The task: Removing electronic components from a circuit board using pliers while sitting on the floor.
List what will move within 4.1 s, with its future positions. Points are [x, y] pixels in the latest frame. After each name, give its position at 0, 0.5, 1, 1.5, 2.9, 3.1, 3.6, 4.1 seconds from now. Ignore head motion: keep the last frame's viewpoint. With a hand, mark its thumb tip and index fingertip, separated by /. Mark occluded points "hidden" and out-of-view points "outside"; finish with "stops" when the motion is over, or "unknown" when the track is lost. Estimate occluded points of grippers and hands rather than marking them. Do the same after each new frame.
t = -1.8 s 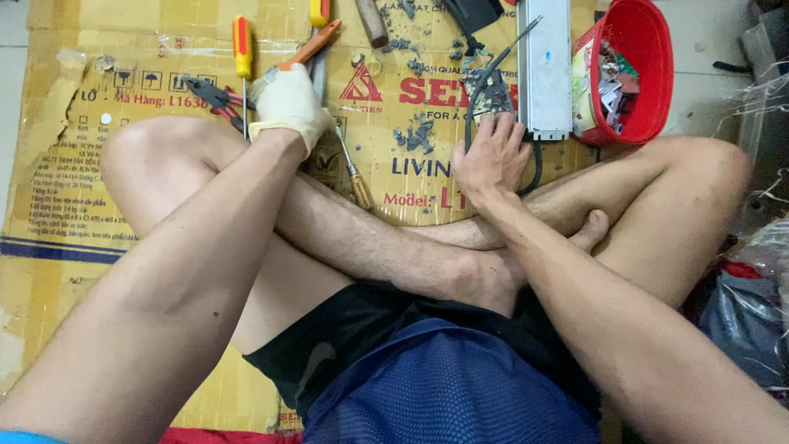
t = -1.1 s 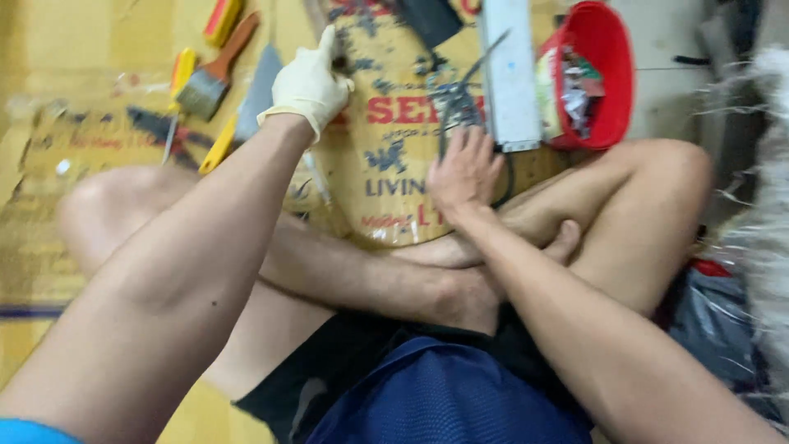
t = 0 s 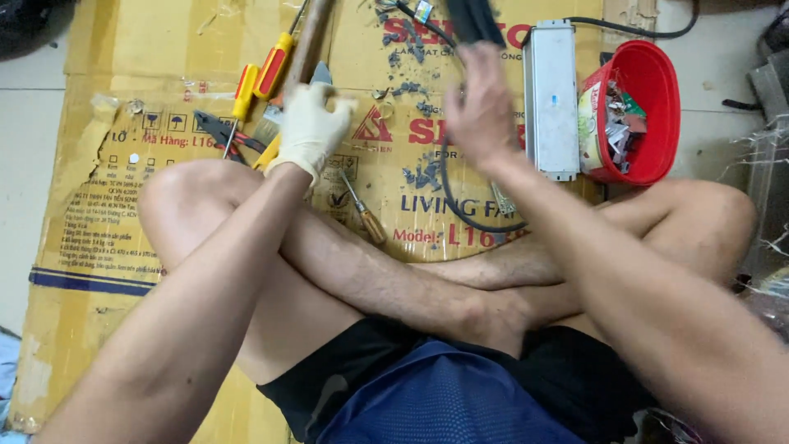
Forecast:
orange-handled paintbrush: [276, 111] [276, 111] [276, 111] [276, 111] [276, 111] [295, 61] [344, 166] [432, 213]
black casing cover: [475, 25] [384, 72] [418, 108] [332, 77] [209, 93] stops
circuit board with black cable: [509, 185] [509, 185] [509, 185] [509, 185] [500, 120] [500, 116] [509, 111] [515, 117]
left hand: [348, 101]/[333, 98] [370, 105]/[355, 105] [385, 107]/[380, 112] [314, 89]/[319, 87] [307, 99]/[290, 72] [305, 96]/[286, 87] [351, 123]/[361, 111] [395, 159]/[426, 159]
right hand: [459, 84]/[460, 44] [409, 149]/[418, 125] [418, 146]/[423, 151] [423, 168]/[428, 177] [481, 157]/[491, 134] [492, 155]/[489, 138] [492, 156]/[498, 120] [498, 152]/[489, 144]

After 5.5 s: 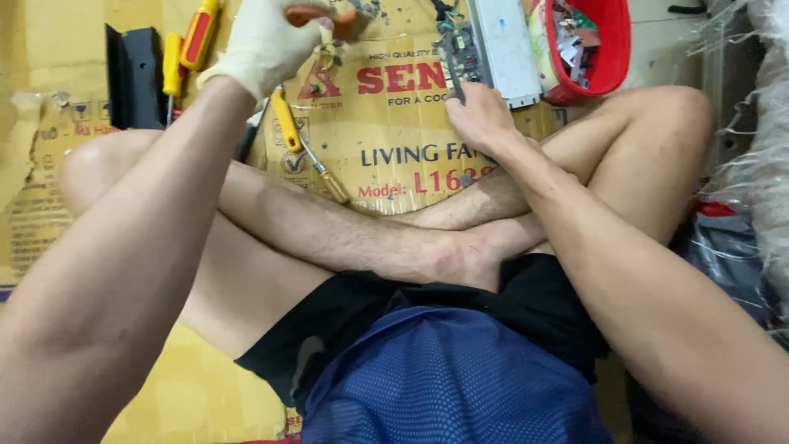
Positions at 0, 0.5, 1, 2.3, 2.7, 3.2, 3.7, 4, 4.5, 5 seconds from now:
orange-handled paintbrush: [335, 15] [309, 4] [353, 56] [407, 3] [348, 10] [287, 30] [236, 47] [209, 67] [227, 69] [227, 69]
circuit board with black cable: [466, 59] [470, 61] [465, 61] [477, 71] [477, 71] [477, 71] [477, 71] [477, 71] [457, 80] [444, 105]
small wooden-handled screwdriver: [324, 173] [324, 173] [324, 173] [324, 173] [324, 173] [324, 173] [324, 173] [324, 173] [315, 188] [322, 109]
left hand: [322, 30]/[332, 13] [302, 17]/[305, 15] [333, 51]/[347, 41] outside outside/[336, 6] outside [250, 52]/[232, 34] [277, 93]/[265, 85] [319, 181]/[287, 164] [337, 128]/[323, 126]
right hand: [455, 103]/[453, 110] [455, 107]/[457, 118] [446, 120]/[454, 99] [433, 162]/[430, 139] [439, 149]/[444, 145] [437, 162]/[445, 142] [436, 147]/[444, 101] [415, 134]/[426, 117] [463, 135]/[449, 106] [448, 121]/[471, 101]

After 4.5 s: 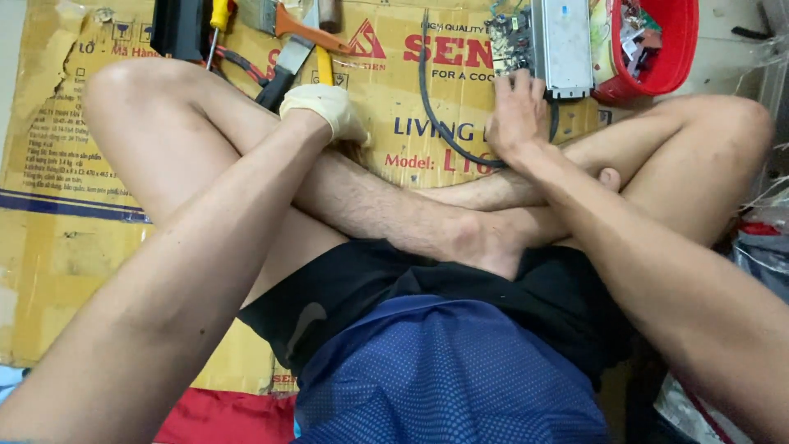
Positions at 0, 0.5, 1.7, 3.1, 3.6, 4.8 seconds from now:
circuit board with black cable: [512, 55] [495, 80] [448, 109] [442, 111] [447, 112] [449, 108]
small wooden-handled screwdriver: [357, 150] [378, 68] [418, 109] [411, 110] [429, 87] hidden
left hand: [362, 144]/[333, 124] [389, 89]/[375, 87] [413, 126]/[432, 113] [408, 114]/[413, 103] [405, 74]/[402, 79] [426, 104]/[429, 97]
right hand: [508, 116]/[497, 86] [496, 100]/[521, 82] [448, 125]/[468, 121] [447, 129]/[458, 102] [460, 130]/[459, 95] [453, 130]/[463, 101]

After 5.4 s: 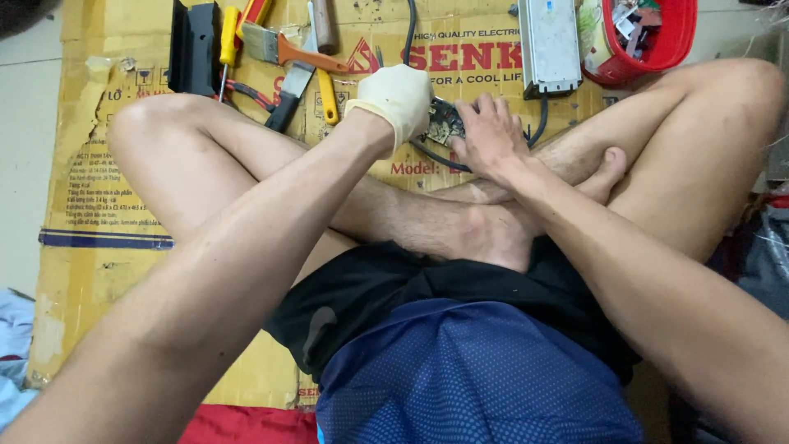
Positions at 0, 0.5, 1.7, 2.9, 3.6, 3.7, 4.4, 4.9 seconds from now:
left hand: [412, 114]/[415, 112] [421, 125]/[423, 121] [419, 115]/[421, 126] [431, 132]/[433, 119] [413, 115]/[424, 112] stops

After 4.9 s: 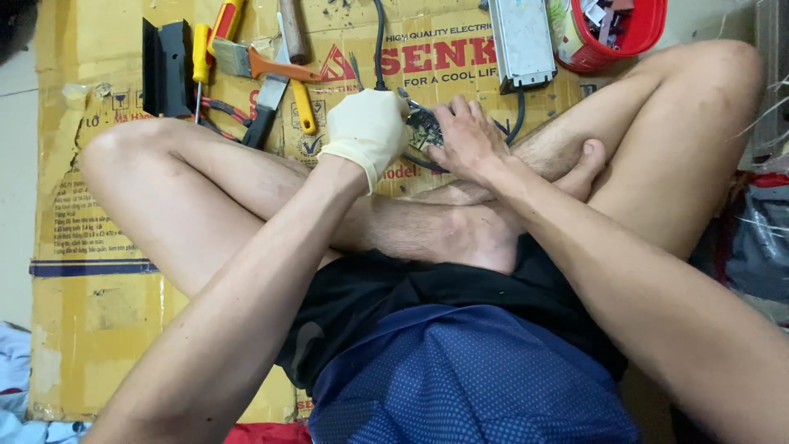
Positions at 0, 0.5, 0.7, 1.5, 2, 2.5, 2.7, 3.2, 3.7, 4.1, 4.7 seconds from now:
circuit board with black cable: [425, 128] [435, 127] [440, 136] [427, 132] [406, 122] [425, 126] [422, 126] stops
small wooden-handled screwdriver: hidden hidden hidden [400, 114] [400, 102] [399, 91] [396, 93] [377, 86] [388, 84] [381, 86] [376, 82]
left hand: [397, 124]/[405, 121] [410, 112]/[406, 113] [435, 93]/[427, 96] [401, 112]/[398, 124] [460, 103]/[453, 102] [385, 86]/[406, 104] [395, 86]/[399, 108] [383, 63]/[390, 78] [375, 49]/[363, 53] [363, 43]/[354, 51] [382, 68]/[369, 70]
right hand: [432, 147]/[437, 114] [437, 151]/[441, 108] [440, 151]/[447, 117] [439, 149]/[447, 117] [437, 147]/[448, 118] [438, 148]/[449, 114] [441, 144]/[444, 113] [430, 145]/[421, 92] [431, 146]/[423, 94] [434, 140]/[419, 94] [430, 141]/[441, 115]

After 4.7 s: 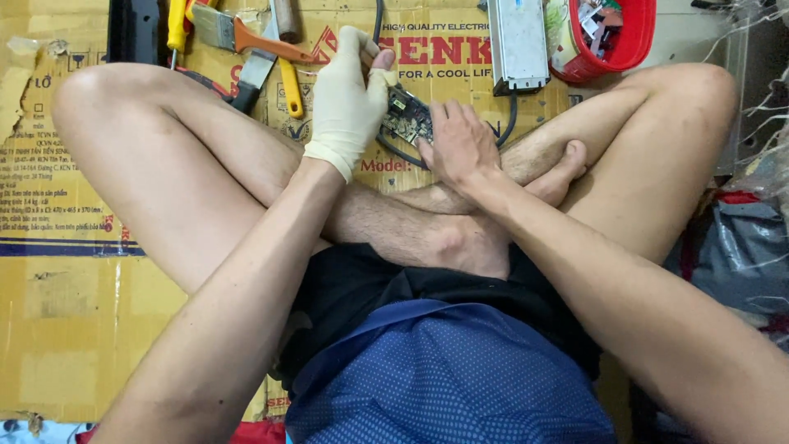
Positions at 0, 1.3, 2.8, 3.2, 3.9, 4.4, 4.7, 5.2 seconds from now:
small wooden-handled screwdriver: [380, 69] [380, 69] [377, 68] [387, 76] [382, 110] [386, 116] [387, 101] [391, 102]
left hand: [387, 55]/[373, 56] [379, 49]/[366, 50] [368, 35]/[353, 32] [385, 65]/[376, 69] [373, 119]/[376, 114] [373, 126]/[387, 117] [370, 113]/[381, 108] [375, 76]/[361, 91]
right hand: [423, 138]/[436, 112] [422, 140]/[435, 99] [422, 139]/[433, 99] [425, 142]/[433, 99] [441, 140]/[435, 99] [432, 139]/[431, 98] [427, 135]/[428, 95] [439, 136]/[428, 100]

